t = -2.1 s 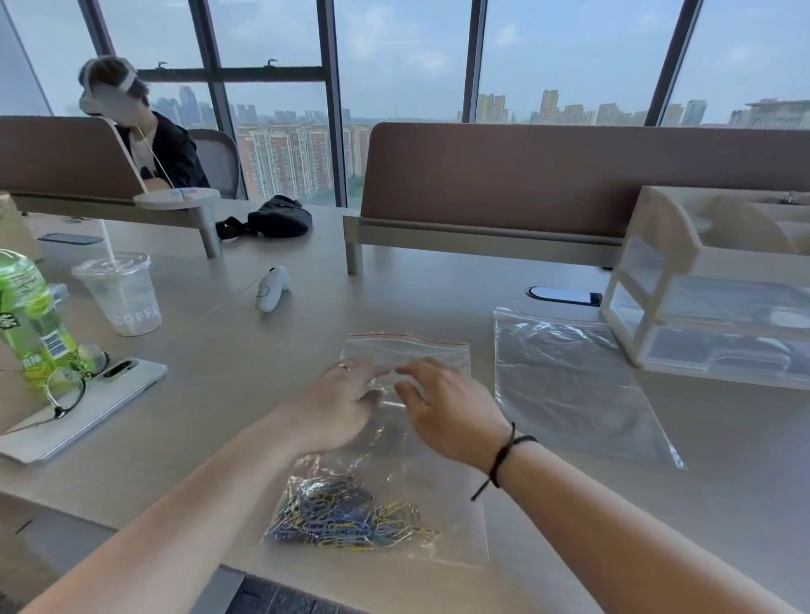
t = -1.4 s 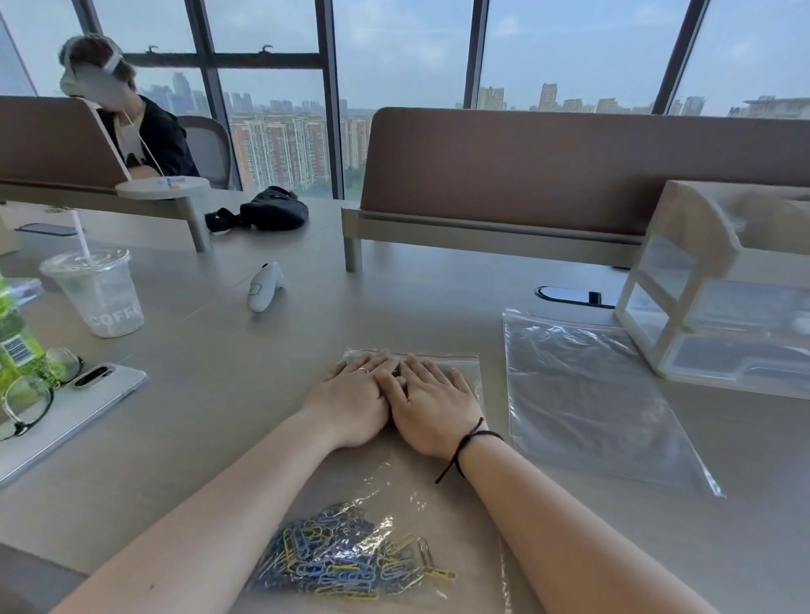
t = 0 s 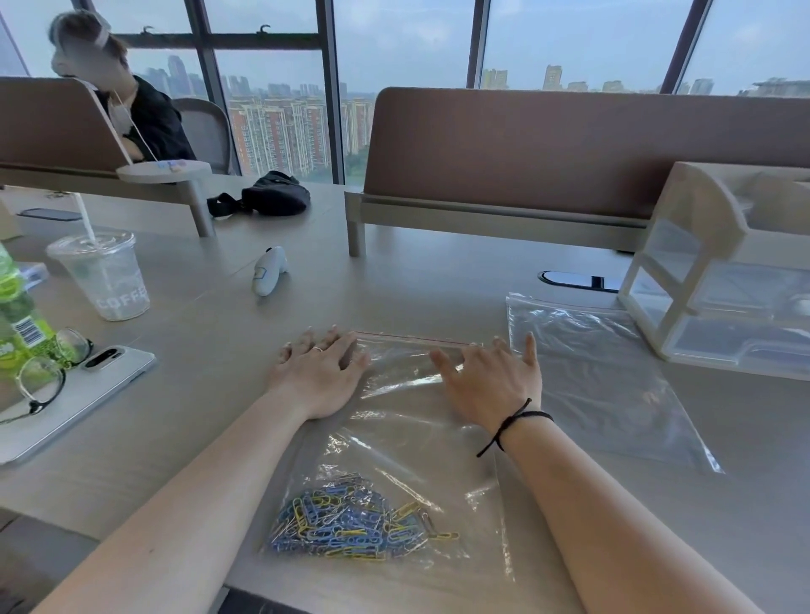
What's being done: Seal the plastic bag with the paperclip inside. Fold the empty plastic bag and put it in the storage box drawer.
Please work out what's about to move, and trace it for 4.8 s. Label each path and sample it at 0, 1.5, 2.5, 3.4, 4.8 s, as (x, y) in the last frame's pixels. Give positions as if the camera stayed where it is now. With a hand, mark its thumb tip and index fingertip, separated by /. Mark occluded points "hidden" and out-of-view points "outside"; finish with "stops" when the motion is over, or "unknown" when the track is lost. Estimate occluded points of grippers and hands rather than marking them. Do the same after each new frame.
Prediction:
clear zip bag with paperclips: (392, 446) (394, 432) (414, 371) (411, 426) (399, 328)
left hand: (367, 353)/(353, 331) (339, 332)/(326, 299) (349, 265)/(331, 215) (316, 464)/(365, 437) (371, 353)/(377, 340)
right hand: (437, 350)/(464, 366) (438, 330)/(440, 325) (514, 261)/(511, 251) (458, 503)/(455, 465) (511, 390)/(513, 366)

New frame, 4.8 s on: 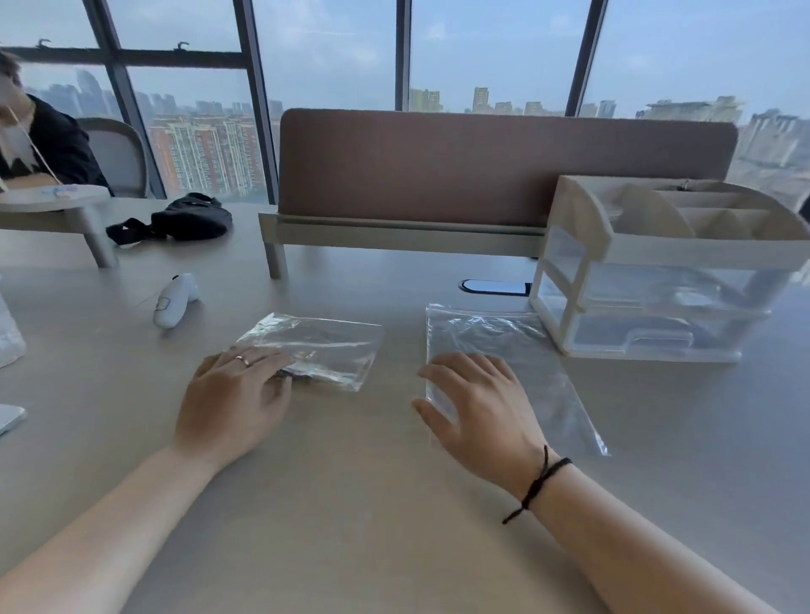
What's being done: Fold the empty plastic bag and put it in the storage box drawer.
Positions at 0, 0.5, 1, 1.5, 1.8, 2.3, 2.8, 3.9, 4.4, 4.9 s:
empty clear zip bag: (506, 361) (514, 377) (519, 374) (518, 367) (515, 367) (517, 369) (515, 377) (501, 402) (509, 409) (518, 409)
left hand: (278, 380)/(288, 365) (476, 439)/(466, 412) (455, 403)/(452, 379) (466, 396)/(469, 390) (458, 409)/(469, 400) (450, 405)/(456, 396) (431, 417)/(439, 413) (436, 351)/(430, 342) (480, 381)/(462, 341) (491, 417)/(485, 385)
right hand: (418, 403)/(422, 378) (549, 437)/(549, 397) (549, 434)/(549, 397) (534, 435)/(537, 406) (543, 430)/(539, 427) (556, 426)/(560, 433) (587, 435)/(590, 443) (563, 362)/(559, 371) (571, 373)/(564, 380) (560, 377)/(570, 352)

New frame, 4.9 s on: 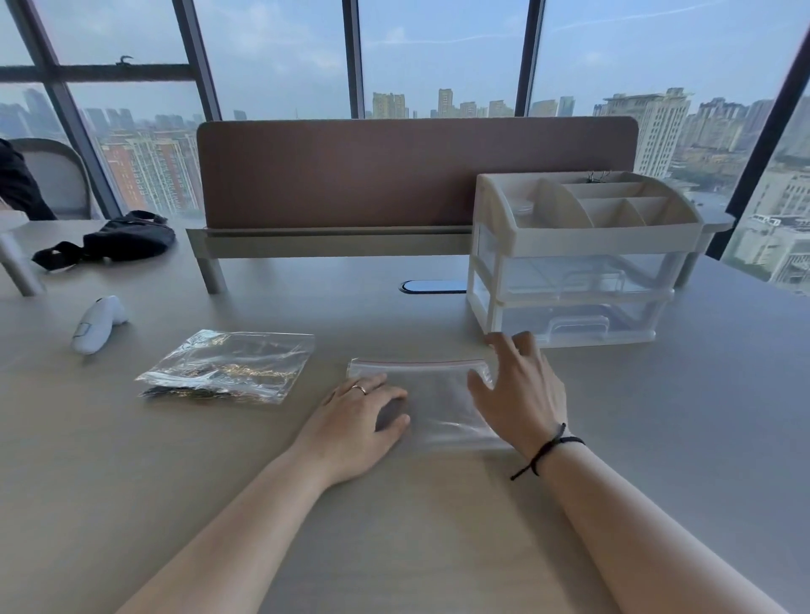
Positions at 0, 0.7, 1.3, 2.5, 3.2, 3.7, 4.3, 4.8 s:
empty clear zip bag: (430, 405) (424, 398) (417, 393) (513, 395) (539, 400) (616, 326) (635, 343) (619, 357)
clear plastic storage box drawer: (576, 322) (576, 322) (576, 322) (573, 323) (614, 346) (612, 364) (627, 371) (628, 371)
left hand: (407, 415)/(406, 385) (411, 427)/(405, 421) (393, 418)/(400, 417) (455, 394)/(464, 388) (464, 357)/(489, 370) (559, 314)/(570, 309) (573, 330)/(596, 335) (567, 336)/(569, 340)
right hand: (473, 371)/(484, 345) (425, 437)/(433, 446) (445, 413)/(448, 421) (635, 307)/(589, 323) (668, 348)/(627, 360) (659, 358)/(627, 369) (638, 368)/(627, 380) (632, 373)/(630, 382)

